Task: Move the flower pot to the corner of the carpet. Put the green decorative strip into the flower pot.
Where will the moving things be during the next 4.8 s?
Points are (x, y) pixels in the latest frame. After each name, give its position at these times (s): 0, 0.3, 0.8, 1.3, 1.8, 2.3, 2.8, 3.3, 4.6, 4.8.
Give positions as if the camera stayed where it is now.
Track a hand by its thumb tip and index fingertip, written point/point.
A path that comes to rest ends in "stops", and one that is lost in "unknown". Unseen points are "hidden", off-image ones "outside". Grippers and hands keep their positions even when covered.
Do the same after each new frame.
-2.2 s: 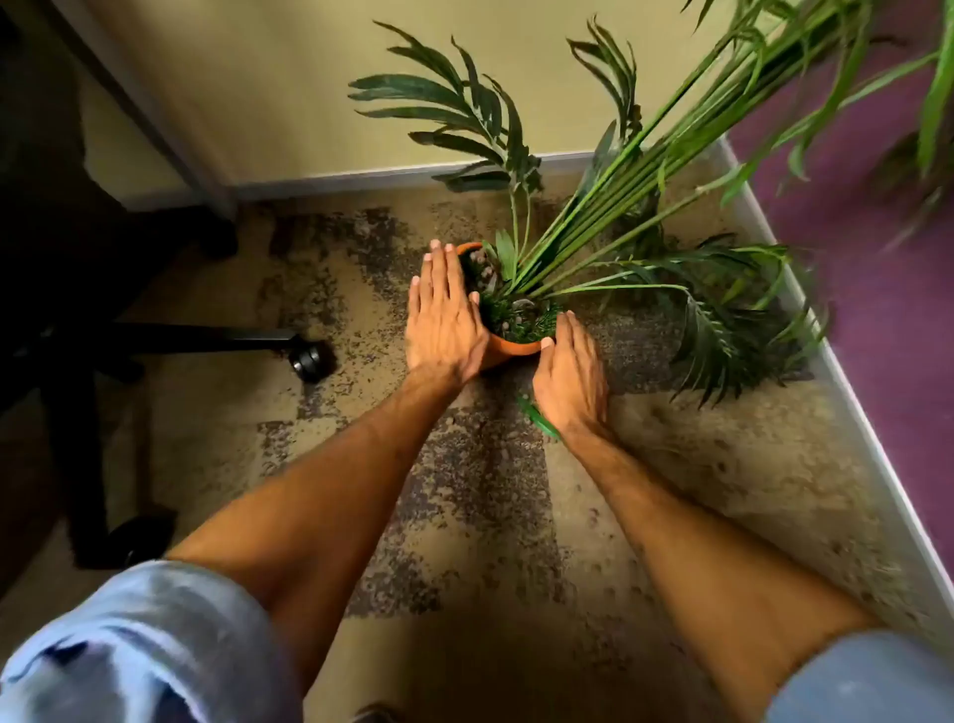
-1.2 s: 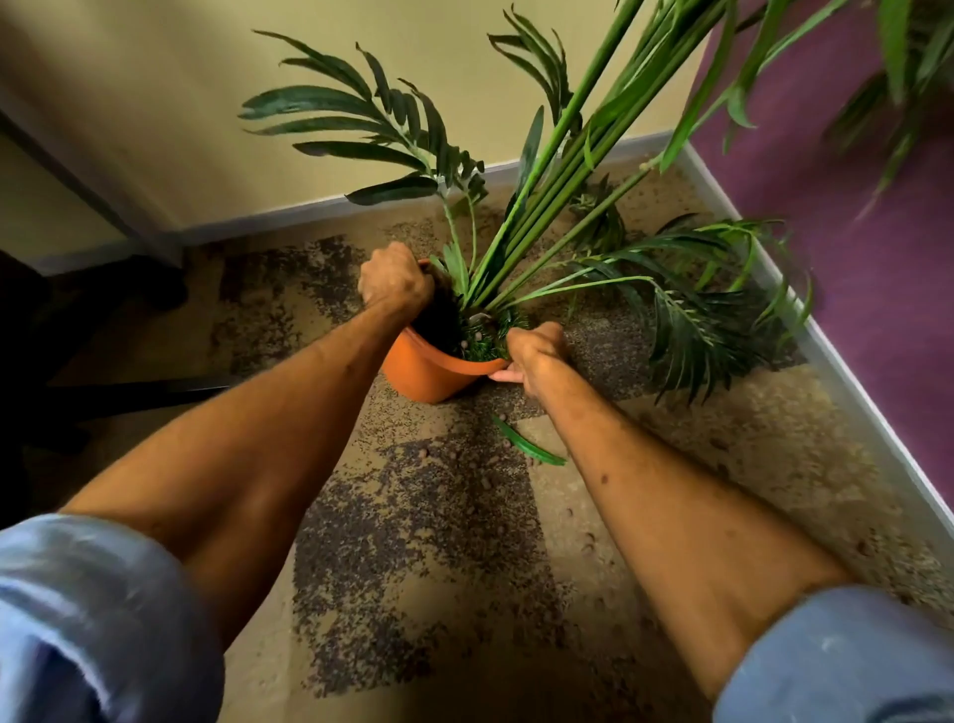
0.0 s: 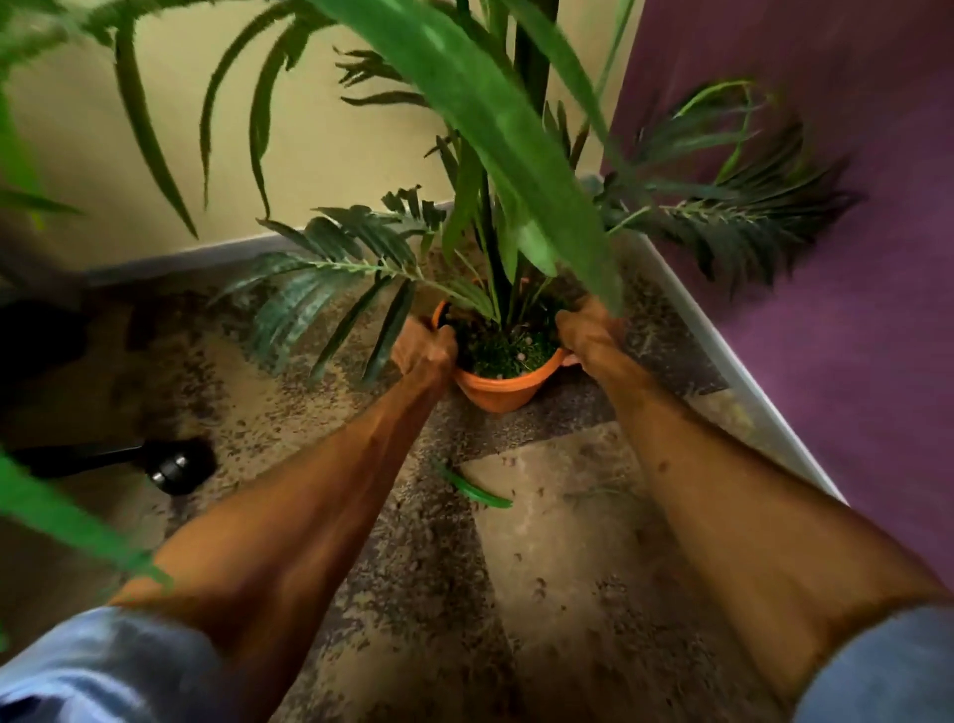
green decorative leaf strip: (474, 490) (474, 490) (474, 490) (474, 490) (474, 490) (474, 490) (454, 483) (454, 475) (471, 361) (478, 370)
left hand: (441, 332)/(430, 332) (443, 322)/(436, 320) (450, 328)/(431, 304) (471, 366)/(441, 326) (435, 517)/(408, 455) (433, 516)/(405, 475) (436, 514)/(440, 483) (422, 505)/(423, 491) (438, 317)/(431, 304) (438, 321)/(437, 297)
right hand: (556, 318)/(571, 316) (559, 317)/(570, 316) (558, 329)/(570, 303) (541, 364)/(563, 323) (502, 514)/(499, 465) (466, 509)/(475, 473) (477, 515)/(465, 471) (480, 502)/(469, 480) (495, 343)/(492, 323) (497, 340)/(490, 320)

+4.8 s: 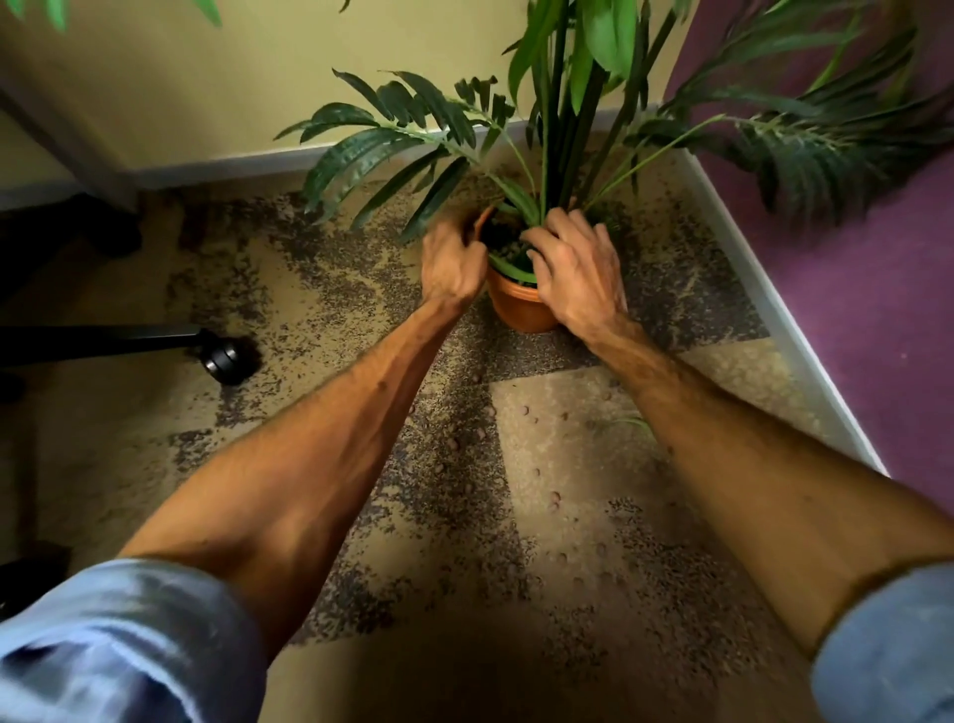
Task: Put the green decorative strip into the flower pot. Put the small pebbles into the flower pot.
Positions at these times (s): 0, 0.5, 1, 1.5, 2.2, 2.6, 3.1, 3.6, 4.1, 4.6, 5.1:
left hand: (484, 229)/(484, 206) (407, 382)/(377, 355) (460, 461)/(433, 407) (461, 459)/(440, 418) (454, 448)/(467, 440) (476, 318)/(475, 308) (518, 232)/(492, 232) (513, 232)/(498, 222) (587, 407)/(566, 372) (599, 416)/(586, 383) (599, 416)/(594, 397)
right hand: (541, 254)/(535, 234) (479, 397)/(468, 369) (509, 436)/(485, 412) (502, 435)/(502, 399) (481, 451)/(472, 416) (544, 331)/(543, 327) (566, 251)/(575, 245) (625, 262)/(618, 254) (642, 410)/(649, 368) (612, 399)/(614, 383) (621, 411)/(608, 390)

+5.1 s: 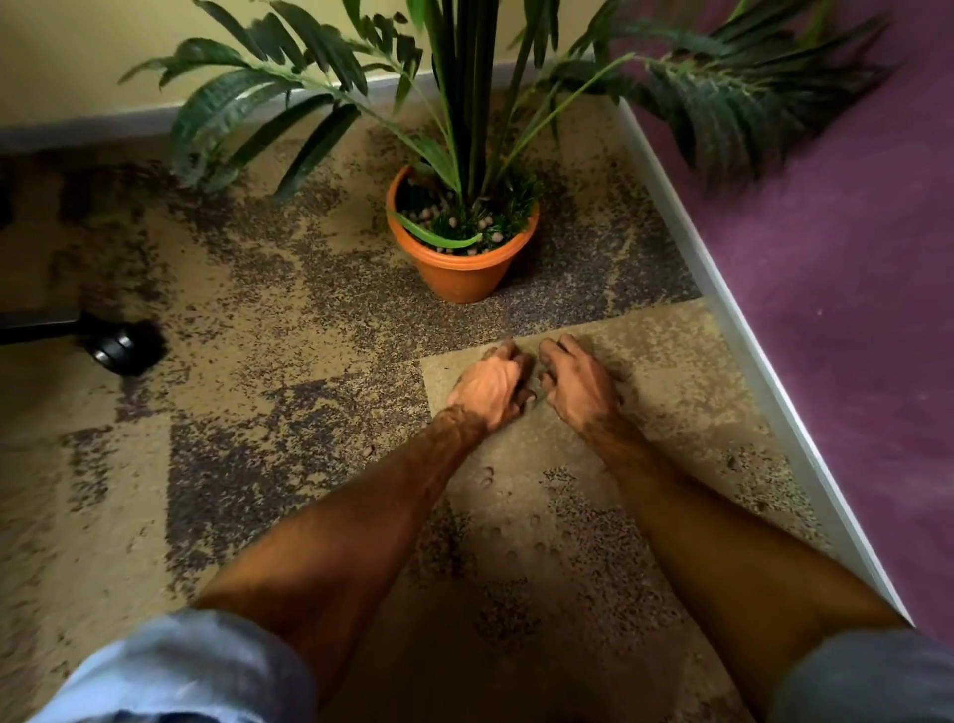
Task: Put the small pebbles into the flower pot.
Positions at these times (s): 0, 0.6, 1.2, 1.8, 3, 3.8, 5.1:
thin green leaf strip: (557, 395) (557, 395) (557, 395) (557, 395) (557, 395) (601, 440) (411, 180)
left hand: (531, 387)/(526, 368) (521, 384)/(527, 368) (505, 396)/(508, 390) (424, 203)/(421, 204) (577, 437)/(576, 392) (574, 451)/(579, 431) (423, 185)/(402, 201)
right hand: (554, 380)/(541, 359) (555, 392)/(555, 380) (553, 393)/(546, 385) (504, 226)/(514, 223) (622, 408)/(617, 362) (629, 427)/(619, 417) (513, 207)/(504, 205)

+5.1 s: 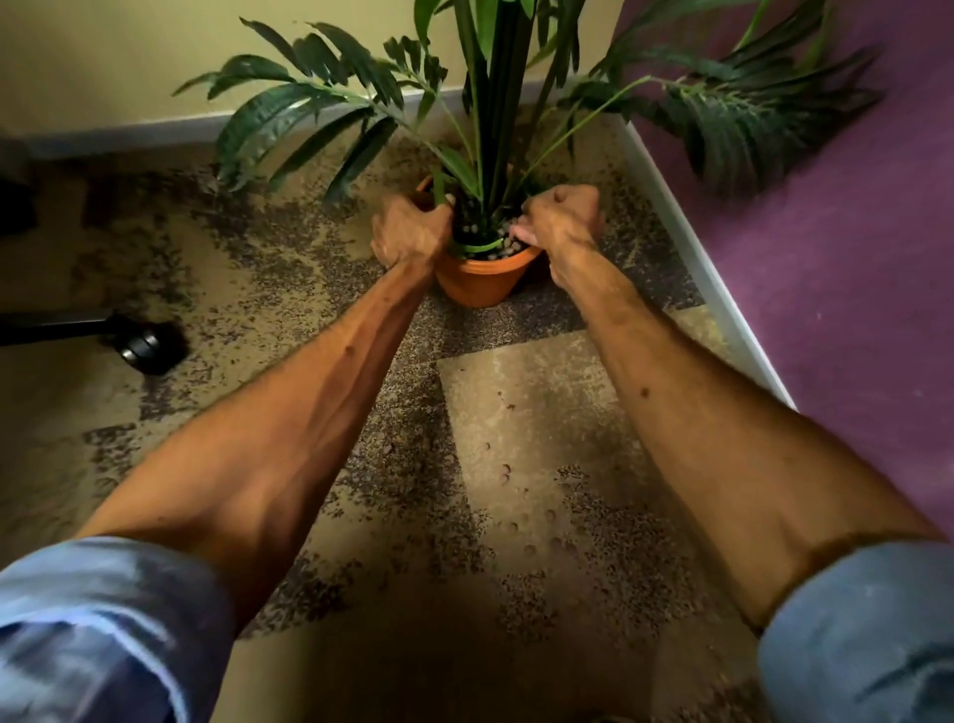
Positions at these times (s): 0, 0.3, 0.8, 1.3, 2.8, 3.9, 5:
thin green leaf strip: (438, 188) (443, 211) stops
handful of small pebbles: hidden hidden hidden (505, 507) (535, 532) (524, 534) (450, 224)
left hand: (449, 193)/(426, 209) (431, 191)/(406, 196) (416, 249)/(404, 244) (490, 482)/(483, 433) (535, 546)/(523, 498) (505, 526)/(517, 535) (455, 206)/(464, 206)
right hand: (533, 215)/(526, 212) (550, 218)/(538, 216) (572, 329)/(559, 325) (518, 496)/(511, 449) (547, 541)/(543, 491) (575, 536)/(559, 534) (514, 231)/(519, 218)

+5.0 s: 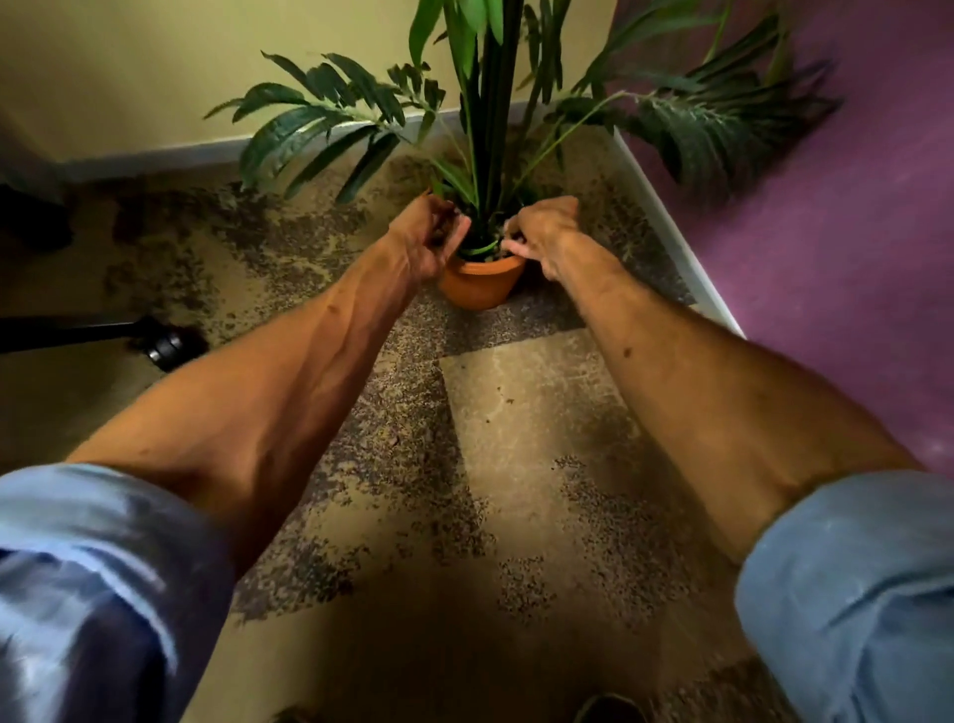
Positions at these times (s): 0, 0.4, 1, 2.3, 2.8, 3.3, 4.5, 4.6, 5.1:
handful of small pebbles: (447, 228) (498, 240) stops
left hand: (452, 212)/(460, 211) (436, 190)/(469, 199) (409, 233)/(439, 234) (426, 481)/(414, 450) (445, 528)/(434, 479) (428, 540)/(409, 493) (434, 540)/(438, 501) (432, 542)/(431, 506) (433, 525)/(441, 516)
right hand: (508, 234)/(512, 223) (518, 197)/(527, 192) (562, 264)/(550, 255) (483, 445)/(467, 428) (477, 497)/(454, 468) (463, 512)/(449, 474) (476, 541)/(455, 504) (479, 539)/(454, 507) (492, 538)/(470, 529)

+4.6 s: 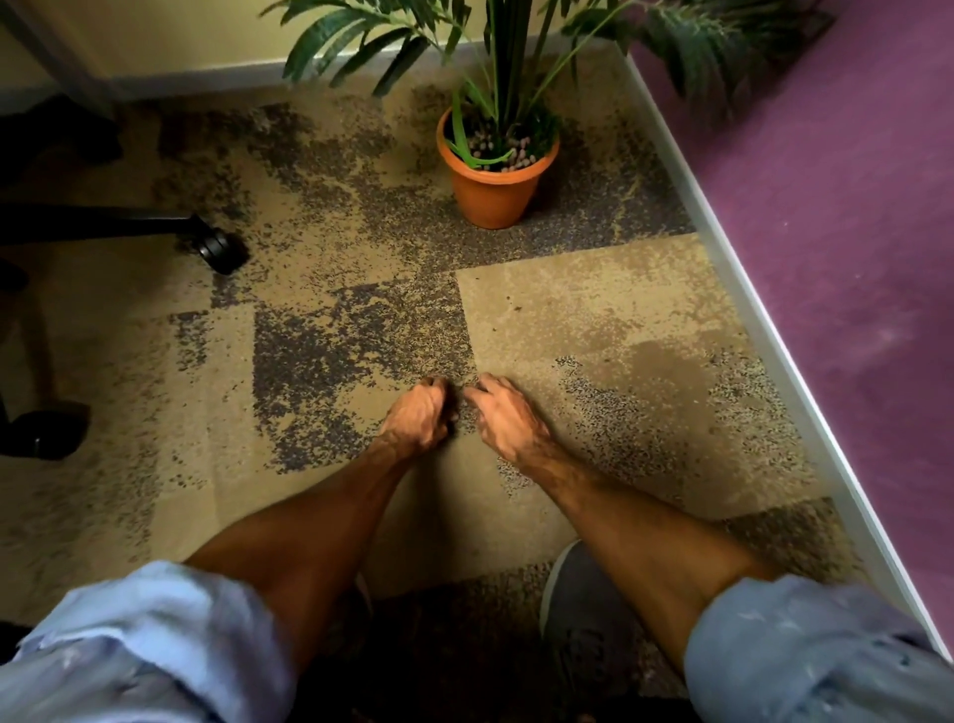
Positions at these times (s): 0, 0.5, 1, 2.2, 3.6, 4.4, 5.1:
left hand: (445, 416)/(446, 390) (447, 400)/(454, 395) (486, 255)/(488, 250) (455, 121)/(468, 119) (600, 417)/(611, 372) (702, 375)/(742, 352) (584, 339)/(583, 313)
right hand: (487, 413)/(466, 388) (497, 412)/(479, 405) (507, 272)/(502, 265) (545, 125)/(554, 117) (723, 441)/(727, 430) (748, 392)/(747, 378) (631, 344)/(624, 341)

